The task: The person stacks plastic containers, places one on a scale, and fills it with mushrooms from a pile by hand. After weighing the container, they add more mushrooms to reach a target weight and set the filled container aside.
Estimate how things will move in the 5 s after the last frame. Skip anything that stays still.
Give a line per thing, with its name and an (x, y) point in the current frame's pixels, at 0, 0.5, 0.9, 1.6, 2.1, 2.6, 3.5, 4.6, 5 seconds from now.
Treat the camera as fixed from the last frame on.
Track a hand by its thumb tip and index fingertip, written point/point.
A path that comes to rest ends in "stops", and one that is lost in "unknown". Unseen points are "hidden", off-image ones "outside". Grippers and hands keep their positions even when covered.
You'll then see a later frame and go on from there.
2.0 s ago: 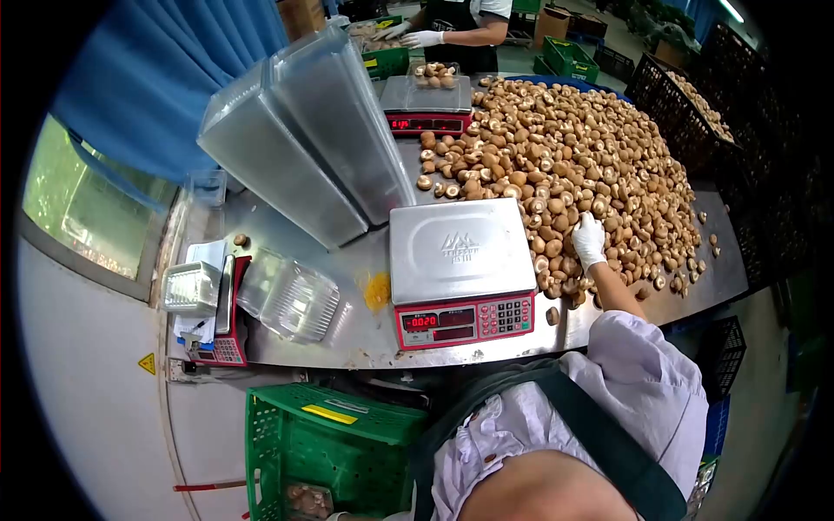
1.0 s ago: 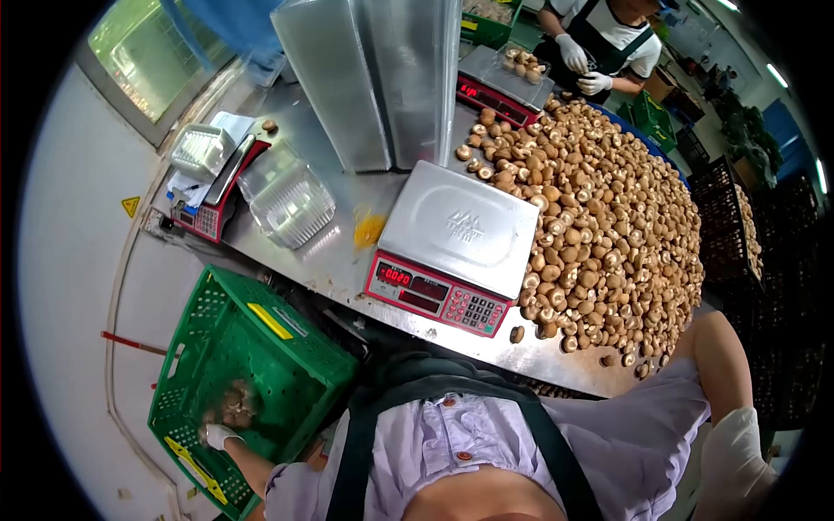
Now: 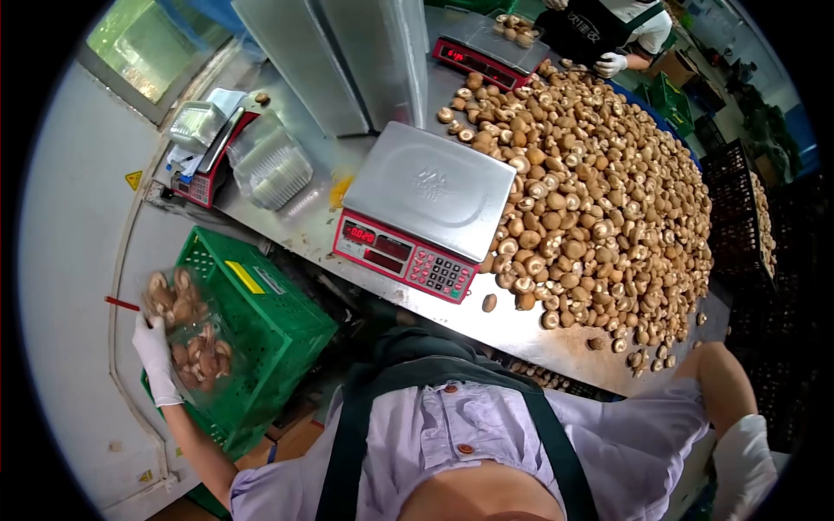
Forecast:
clear clamshell packs filled with mushrooms: (189, 331) (513, 166) (576, 112) (540, 89) (540, 89) (540, 89) hidden hidden hidden
thin stack of open clear clamshells: (268, 162) (268, 162) (268, 162) (268, 162) (268, 162) (270, 153) (269, 83) (275, 76) (278, 71)
stack of clear clamshell containers: (332, 33) (332, 33) (332, 33) (332, 33) (332, 33) (332, 33) (332, 33) outside (340, 2)
left hand: (153, 316)/(149, 317) (434, 95)/(422, 90) (549, 78)/(537, 75) (419, 128)/(417, 126) (282, 218)/(272, 209) (283, 191)/(267, 178) (276, 104)/(262, 90) outside outside

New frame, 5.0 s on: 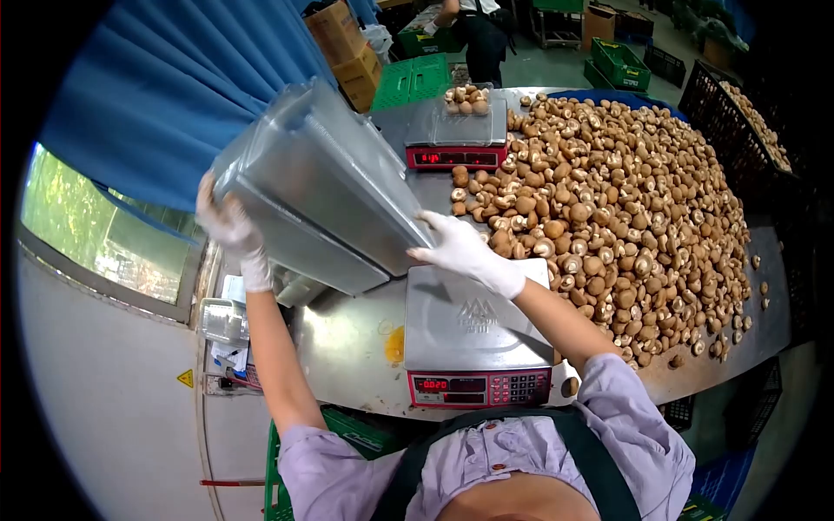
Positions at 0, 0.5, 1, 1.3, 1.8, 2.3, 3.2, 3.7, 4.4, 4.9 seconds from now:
stack of clear clamshell containers: (297, 176) (289, 180) (296, 182) (286, 188) (250, 171) (223, 311) (320, 337) (311, 347) (313, 348) (298, 344)
left hand: (229, 195)/(207, 182) (263, 253)/(282, 238) (256, 245)/(273, 233) (254, 252)/(271, 237) (222, 252)/(234, 235) (214, 364)/(214, 351) (266, 357)/(270, 352) (331, 375)/(320, 356) (346, 366)/(343, 363) (284, 413)/(286, 405)
right hand: (414, 256)/(418, 220) (361, 227)/(391, 168) (351, 210)/(384, 153) (346, 218)/(376, 152) (332, 204)/(355, 123) (313, 352)/(314, 265) (368, 401)/(383, 359) (440, 399)/(429, 389) (548, 392)/(541, 383) (525, 399)/(518, 387)

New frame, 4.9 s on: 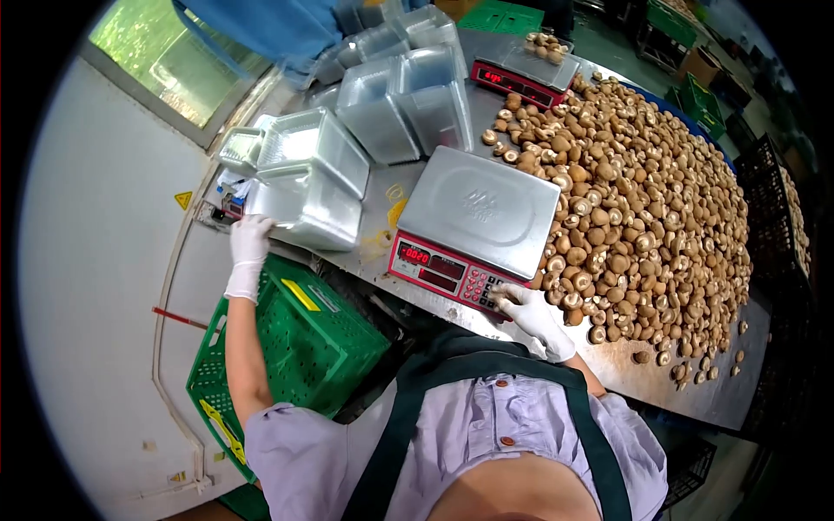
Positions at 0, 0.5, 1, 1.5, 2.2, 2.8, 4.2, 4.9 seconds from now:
stack of clear clamshell containers: (308, 180) (299, 180) (310, 169) (323, 171) (323, 171) (323, 171) (313, 171) (312, 169)
stack of clear clamshell containers: (401, 33) (401, 33) (401, 33) (401, 33) (393, 47) (350, 55) (357, 41) (357, 41)
left hand: (266, 230)/(272, 223) (341, 152)/(324, 150) (302, 151)/(301, 165) (337, 59)/(337, 66) (349, 48)/(345, 54) (298, 63)/(293, 68) (311, 177)/(309, 173) (395, 119)/(391, 87)
right hand: (496, 298)/(493, 287) (412, 99)/(417, 66) (436, 118)/(439, 97) (442, 110)/(444, 96) (458, 52)/(468, 49) (506, 65)/(512, 59) (578, 212)/(577, 206) (590, 252)/(587, 241)

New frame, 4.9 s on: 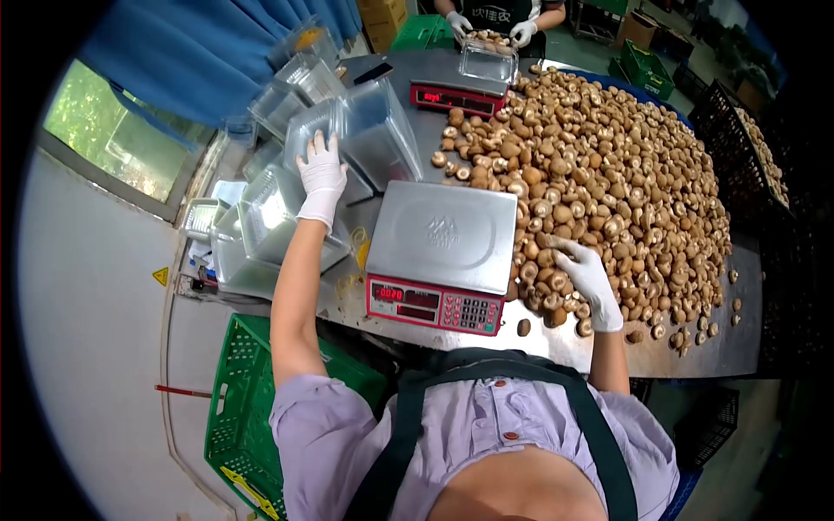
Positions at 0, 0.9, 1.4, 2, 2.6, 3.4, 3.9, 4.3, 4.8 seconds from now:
stack of clear clamshell containers: (267, 234) (267, 234) (267, 234) (267, 234) (267, 234) (284, 234) (292, 233) (298, 230) (291, 228)
stack of clear clamshell containers: (352, 141) (348, 117) (346, 119) stops
single clear clamshell container: hidden hidden hidden hidden hidden hidden (275, 219) (292, 217) (419, 248)
left hand: (341, 166)/(330, 135) (369, 80)/(363, 86) (323, 140)/(320, 130) (381, 89)/(372, 91) (380, 76)/(366, 79) (280, 193)/(266, 188) (268, 213)/(262, 204) (257, 193)/(250, 198) (438, 280)/(438, 277)
right hand: (556, 255)/(552, 244) (574, 256)/(575, 253) (559, 247)/(560, 240) (565, 258)/(566, 253) (572, 266)/(573, 259) (554, 276)/(553, 270) (592, 304)/(589, 295) (610, 324)/(609, 316) (614, 319)/(613, 311)

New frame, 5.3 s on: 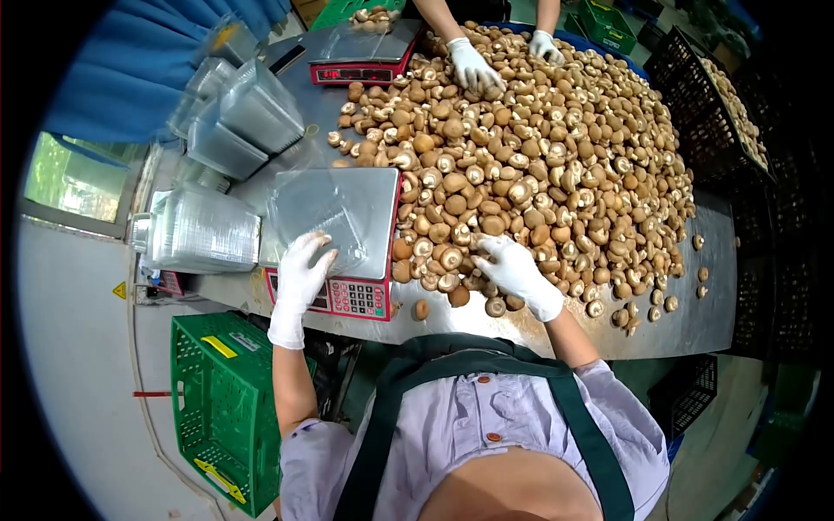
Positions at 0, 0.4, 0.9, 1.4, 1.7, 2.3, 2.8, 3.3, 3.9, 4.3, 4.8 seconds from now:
left hand: (333, 254)/(326, 239) (358, 116)/(354, 113) (367, 109)/(352, 124) (427, 96)/(418, 110) (478, 100)/(457, 102) (391, 131)/(393, 130) (459, 310)/(432, 272) (457, 336)/(458, 306) (477, 309)/(473, 268) (462, 329)/(464, 298) (458, 268)/(451, 245)
right hand: (475, 260)/(478, 245) (429, 195)/(437, 166) (436, 196)/(444, 166) (451, 194)/(461, 173) (485, 182)/(500, 173) (544, 191)/(563, 176) (509, 295)/(526, 263) (506, 325)/(507, 303) (498, 309)/(511, 266) (498, 334)/(492, 307) (513, 237)/(529, 239)

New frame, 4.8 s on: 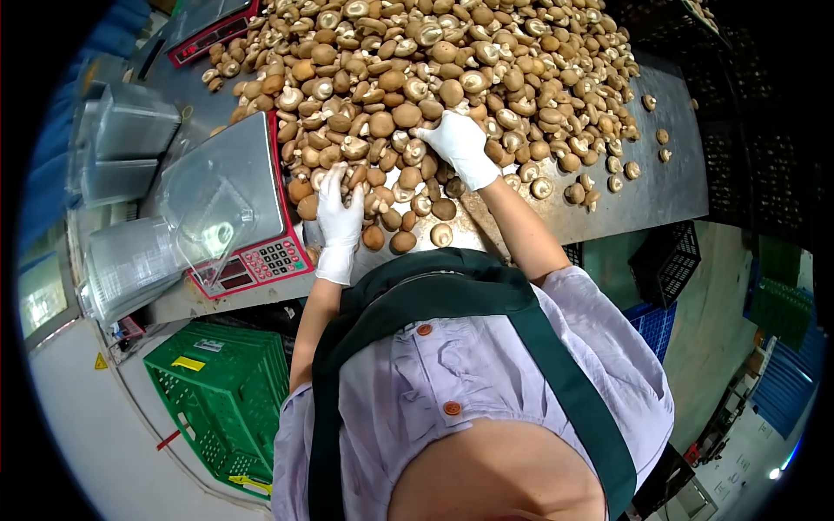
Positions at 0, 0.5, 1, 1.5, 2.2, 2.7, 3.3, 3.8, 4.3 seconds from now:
handful of brown mushrooms: hidden hidden (396, 135) (523, 200) hidden hidden hidden hidden hidden
handful of brown mushrooms: hidden hidden hidden hidden hidden (377, 222) (417, 211) (577, 232) hidden
left hand: (362, 188)/(344, 167) (332, 202)/(320, 188) (351, 202)/(341, 195) (322, 201)/(322, 198) (354, 220)/(351, 198) (368, 238)/(359, 221) (331, 223)/(329, 211) (388, 214)/(380, 182) (384, 252)/(374, 215)
right hand: (416, 133)/(438, 130) (465, 116)/(451, 120) (393, 147)/(401, 129) (533, 193)/(519, 192) (515, 199)/(520, 188) (380, 236)/(368, 213) (428, 221)/(421, 198) (569, 240)/(573, 221) (418, 203)/(411, 162)

